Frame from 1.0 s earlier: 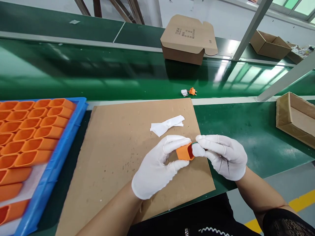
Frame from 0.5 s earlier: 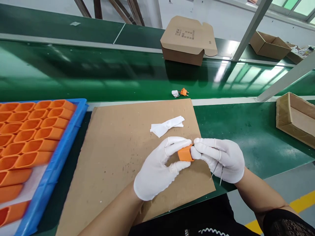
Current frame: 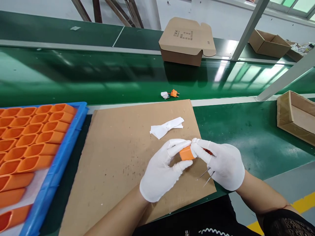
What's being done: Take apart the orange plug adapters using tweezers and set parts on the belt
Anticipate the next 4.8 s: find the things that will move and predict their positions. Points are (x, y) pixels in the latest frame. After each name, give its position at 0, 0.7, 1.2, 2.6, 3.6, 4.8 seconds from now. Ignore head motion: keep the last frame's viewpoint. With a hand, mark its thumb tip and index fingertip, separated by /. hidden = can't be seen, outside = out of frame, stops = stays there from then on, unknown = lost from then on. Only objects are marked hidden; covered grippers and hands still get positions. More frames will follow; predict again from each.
orange adapter shell: (187, 153) (185, 149) (185, 148) (185, 163) (185, 150) (186, 154)
orange plug with circuit board: (197, 151) (192, 150) (191, 149) (189, 160) (188, 160) (190, 164)
metal tweezers: (209, 174) (207, 171) (204, 170) (201, 171) (219, 147) (218, 164)
left hand: (189, 159)/(191, 143) (191, 155)/(189, 143) (191, 156)/(188, 142) (198, 164)/(196, 147) (192, 159)/(192, 143) (191, 163)/(194, 144)
right hand: (207, 155)/(188, 149) (198, 150)/(190, 142) (197, 155)/(188, 145) (187, 166)/(189, 164) (202, 150)/(202, 144) (200, 166)/(195, 170)

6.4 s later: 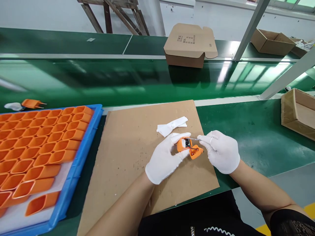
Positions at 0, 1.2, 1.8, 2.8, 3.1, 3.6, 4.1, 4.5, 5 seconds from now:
orange adapter shell: (184, 144) (183, 144) (184, 143) (183, 143) (184, 144) (184, 144) (185, 145) (186, 144) (185, 161)
orange plug with circuit board: (193, 149) (190, 152) (191, 150) (190, 150) (190, 150) (190, 150) (190, 151) (198, 146) (185, 122)
metal tweezers: (202, 141) (199, 146) (196, 148) (196, 148) (195, 149) (197, 149) (197, 149) (209, 139) (198, 145)
left hand: (190, 149)/(190, 135) (188, 149)/(188, 137) (184, 147)/(188, 136) (177, 145)/(188, 136) (177, 145)/(189, 137) (176, 145)/(189, 137) (175, 148)/(188, 138) (189, 146)/(187, 135) (195, 154)/(190, 142)
right hand: (203, 139)/(198, 138) (202, 144)/(195, 144) (203, 147)/(196, 147) (200, 146)/(194, 148) (199, 146)/(194, 148) (199, 147)/(192, 148) (199, 147)/(193, 149) (196, 145)/(195, 136) (189, 147)/(199, 159)

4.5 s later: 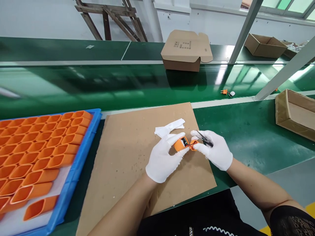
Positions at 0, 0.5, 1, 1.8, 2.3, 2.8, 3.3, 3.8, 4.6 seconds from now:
orange adapter shell: (181, 144) (180, 161) (166, 104) (133, 102) stops
orange plug with circuit board: (191, 145) (179, 123) (167, 103) (137, 102) stops
metal tweezers: (205, 139) (194, 146) (187, 93) hidden hidden (204, 134) (211, 142) (210, 153) (207, 150)
orange adapter shell: (40, 207) (40, 207) (40, 207) (29, 208) (91, 175) (180, 156) (175, 156) (173, 159) (178, 162)
orange plug with circuit board: (227, 92) (227, 92) (227, 92) hidden hidden (194, 128) (186, 140) (187, 146) (193, 149)
left hand: (185, 147)/(184, 136) (192, 155)/(187, 143) (179, 143)/(179, 157) (56, 199)/(52, 205) (94, 173)/(110, 166) (191, 138)/(193, 148) (185, 136)/(186, 151) (183, 138)/(182, 156) (190, 143)/(187, 160)
right hand: (192, 145)/(191, 137) (185, 147)/(195, 160) (181, 103)/(183, 103) unknown

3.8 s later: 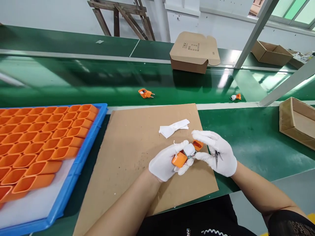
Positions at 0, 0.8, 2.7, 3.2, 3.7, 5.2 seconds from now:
metal tweezers: (217, 156) (213, 153) hidden hidden hidden (218, 171)
orange adapter shell: (179, 159) (185, 163) (190, 152) (189, 153) (190, 151) (191, 150)
orange plug with circuit board: (193, 147) (200, 152) hidden hidden hidden (201, 150)
left hand: (191, 140)/(187, 157) (197, 145)/(192, 162) (189, 152)/(197, 140) (190, 155)/(198, 142) (193, 152)/(199, 140) (191, 155)/(192, 140)
right hand: (194, 157)/(191, 137) (195, 157)/(190, 144) unknown

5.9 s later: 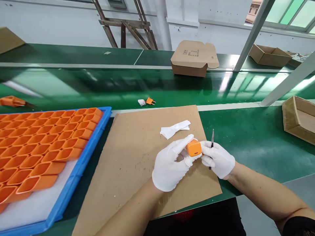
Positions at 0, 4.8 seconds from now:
metal tweezers: (212, 147) (50, 80)
orange plug with circuit board: (146, 102) (74, 88)
left hand: (196, 153)/(194, 138) (162, 148)/(163, 148)
right hand: (195, 143)/(200, 153) (42, 89)/(57, 89)

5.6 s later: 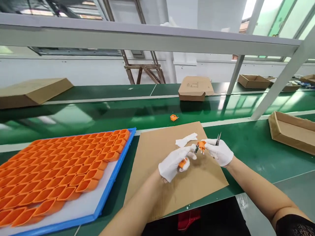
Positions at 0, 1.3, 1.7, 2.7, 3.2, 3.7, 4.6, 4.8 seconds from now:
metal tweezers: (218, 140) (210, 157) (215, 153) (214, 154) (209, 159) (209, 158) (216, 158) (215, 159)
orange adapter shell: (183, 163) (188, 155) (186, 157) (189, 152) (190, 156) (187, 152) stops
orange plug with circuit board: (199, 146) (197, 152) (201, 149) (201, 151) (198, 151) (197, 152) (199, 150) (199, 150)
left hand: (190, 149)/(193, 155) (199, 155)/(198, 153) (194, 158)/(189, 142) (194, 157)/(188, 148) (196, 151)/(197, 154) (198, 149)/(196, 154) (191, 158)/(188, 147) (192, 155)/(189, 148)
right hand: (203, 145)/(199, 144) (197, 156)/(193, 145) (201, 152)/(198, 143) (201, 153)/(198, 146) (198, 155)/(194, 145) (200, 156)/(193, 146) stops

